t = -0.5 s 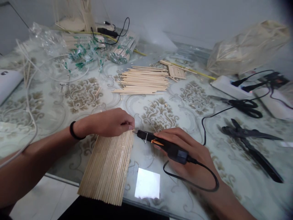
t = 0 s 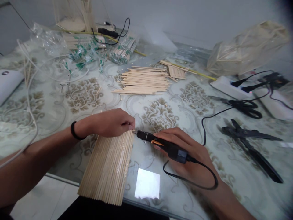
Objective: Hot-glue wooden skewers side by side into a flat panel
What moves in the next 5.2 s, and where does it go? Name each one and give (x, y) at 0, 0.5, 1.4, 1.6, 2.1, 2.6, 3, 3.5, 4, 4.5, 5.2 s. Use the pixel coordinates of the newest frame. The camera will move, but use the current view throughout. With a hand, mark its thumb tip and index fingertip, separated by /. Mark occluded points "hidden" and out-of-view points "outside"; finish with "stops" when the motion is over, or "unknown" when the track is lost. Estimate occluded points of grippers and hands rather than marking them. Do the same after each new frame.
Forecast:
black hot glue gun: (166, 147) (165, 147) (166, 147) (168, 145) (164, 147) (164, 149) (163, 152) (163, 147) (169, 142) (167, 143) (165, 149)
flat panel of glued skewers: (108, 164) (108, 164) (108, 163) (108, 163) (107, 163) (107, 164) (107, 164) (106, 165) (108, 164) (107, 165) (113, 161)
right hand: (162, 145)/(153, 137) (162, 147)/(153, 139) (162, 147)/(153, 139) (163, 146)/(154, 137) (161, 149)/(152, 139) (160, 151)/(150, 141) (161, 154)/(150, 144) (161, 148)/(149, 138) (159, 141)/(153, 134) (159, 143)/(153, 135) (161, 150)/(151, 141)

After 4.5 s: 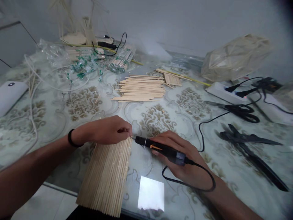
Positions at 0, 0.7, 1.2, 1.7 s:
black hot glue gun: (164, 150) (163, 156) (164, 161) (164, 169)
flat panel of glued skewers: (105, 173) (112, 169) stops
right hand: (157, 150)/(151, 142) (159, 157)/(149, 148) (160, 163)/(150, 156) (159, 170)/(149, 166)

